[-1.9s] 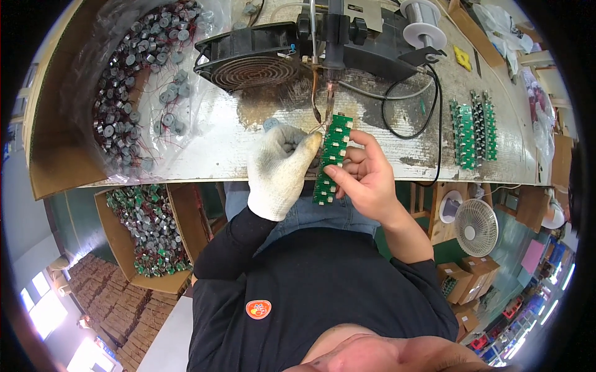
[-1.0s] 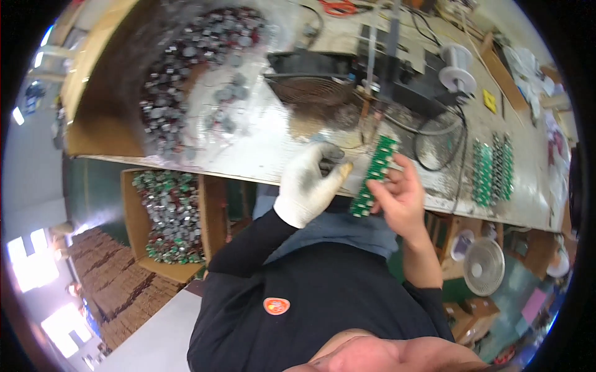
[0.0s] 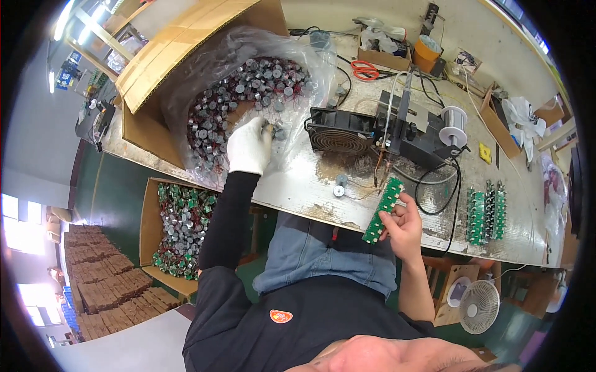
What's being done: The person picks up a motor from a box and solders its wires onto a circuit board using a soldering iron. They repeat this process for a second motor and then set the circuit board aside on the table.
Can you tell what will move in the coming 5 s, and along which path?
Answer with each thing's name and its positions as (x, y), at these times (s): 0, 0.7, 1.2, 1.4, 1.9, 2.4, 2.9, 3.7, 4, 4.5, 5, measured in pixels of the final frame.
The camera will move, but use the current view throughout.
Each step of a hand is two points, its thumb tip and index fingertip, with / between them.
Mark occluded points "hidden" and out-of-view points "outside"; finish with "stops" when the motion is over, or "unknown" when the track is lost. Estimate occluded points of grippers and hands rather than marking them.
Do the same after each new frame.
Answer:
small round motor with wires: hidden hidden hidden (319, 181) (325, 186) (328, 188) hidden hidden hidden (330, 189) (331, 189)
left hand: (269, 127)/(264, 126) (304, 188)/(292, 177) (317, 180)/(310, 170) (338, 195)/(338, 191) (359, 208)/(358, 207) (364, 203)/(364, 205) (364, 200)/(364, 203) (365, 202)/(363, 201) (364, 201)/(364, 203) stops
right hand: (383, 214)/(393, 195) (386, 214)/(395, 194) (384, 215)/(395, 194) (377, 221)/(392, 192) stops

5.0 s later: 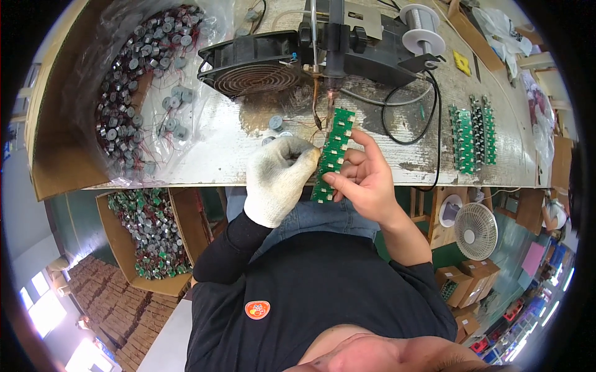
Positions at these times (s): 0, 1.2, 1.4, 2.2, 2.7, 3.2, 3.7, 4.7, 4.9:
green circuit board strip: (334, 154) (335, 155) (335, 154) (342, 137) (341, 137) (341, 139) stops
small round motor with wires: (268, 141) hidden hidden (280, 110) stops
left hand: (313, 152)/(314, 156) (317, 149)/(312, 150) (302, 162)/(290, 142) (181, 101)/(173, 98) (186, 82)/(180, 87) (178, 124)/(179, 116) (210, 133)/(219, 125) (310, 150)/(310, 148) (310, 146)/(310, 146)
right hand: (331, 177)/(345, 130) (332, 177)/(346, 132) (330, 176)/(345, 131) (338, 156)/(352, 116) (338, 156)/(352, 117) (337, 158)/(351, 118) (338, 159)/(352, 119) (335, 170)/(349, 119) (333, 170)/(348, 119)

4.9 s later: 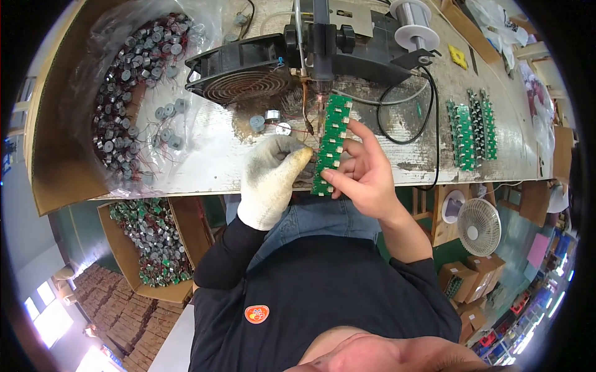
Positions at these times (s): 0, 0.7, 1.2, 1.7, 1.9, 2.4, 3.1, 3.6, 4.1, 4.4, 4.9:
green circuit board strip: (332, 144) (334, 140) (333, 145) (333, 145) (333, 145) (335, 143) (338, 131) (339, 131) (336, 132) (331, 134) (332, 139)
left hand: (305, 151)/(304, 150) (303, 145)/(305, 145) (304, 150)/(305, 151) (310, 153)/(309, 154) (310, 151)/(310, 152) (301, 161)/(294, 146) (165, 127)/(158, 125) (138, 135)/(149, 125) (221, 148)/(223, 138) (282, 163)/(284, 159) (307, 163)/(309, 164)

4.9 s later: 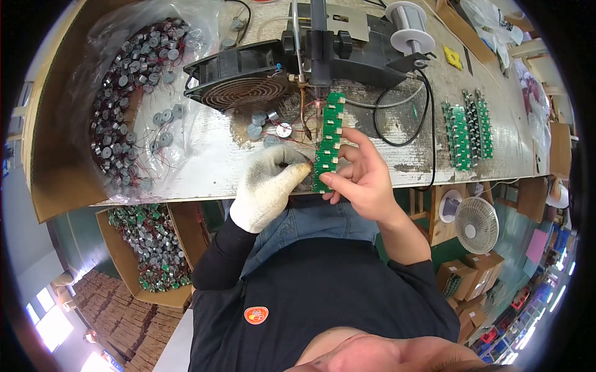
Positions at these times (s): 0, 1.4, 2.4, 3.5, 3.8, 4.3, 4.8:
green circuit board strip: (329, 142) (331, 135) (332, 136) (335, 129) (328, 130) (334, 131) (333, 124)
small round motor with wires: (274, 117) (283, 109) (285, 108) stops
left hand: (304, 167)/(306, 168) (302, 165)/(304, 166) (301, 157)/(306, 159) (196, 112)/(184, 114) (182, 139)/(176, 139) (210, 151)/(214, 143) (300, 161)/(303, 163)
right hand: (327, 178)/(337, 129) (327, 172)/(340, 124) (326, 172)/(341, 125) (329, 162)/(342, 119) (325, 163)/(338, 120) (330, 163)/(341, 121) (331, 163)/(342, 116)

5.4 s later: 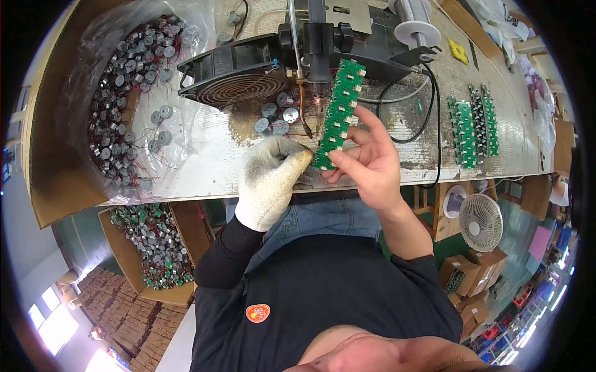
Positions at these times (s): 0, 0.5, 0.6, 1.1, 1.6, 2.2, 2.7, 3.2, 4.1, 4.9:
small round motor with wires: (285, 100) (299, 99) stops
left hand: (303, 156)/(301, 154) (304, 155)/(304, 159) (304, 157)/(304, 160) (304, 152)/(304, 155) (300, 152)/(300, 152) (285, 161)/(281, 156) (163, 140)/(155, 139) (159, 128)/(156, 126) (222, 157)/(226, 147) (303, 159)/(303, 156)

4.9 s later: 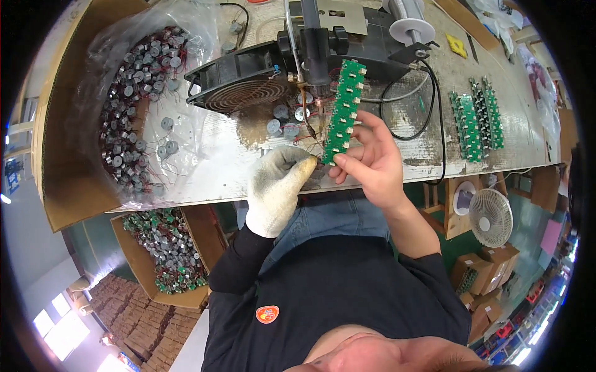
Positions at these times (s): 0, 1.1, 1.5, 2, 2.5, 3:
green circuit board strip: (345, 112) (346, 105) (346, 103) (345, 107) (345, 106) (349, 124)
left hand: (309, 161)/(309, 158) (309, 153)/(310, 151) (309, 154)/(310, 154) (310, 156)/(310, 155) (310, 155)/(310, 155) (317, 180)/(309, 168)

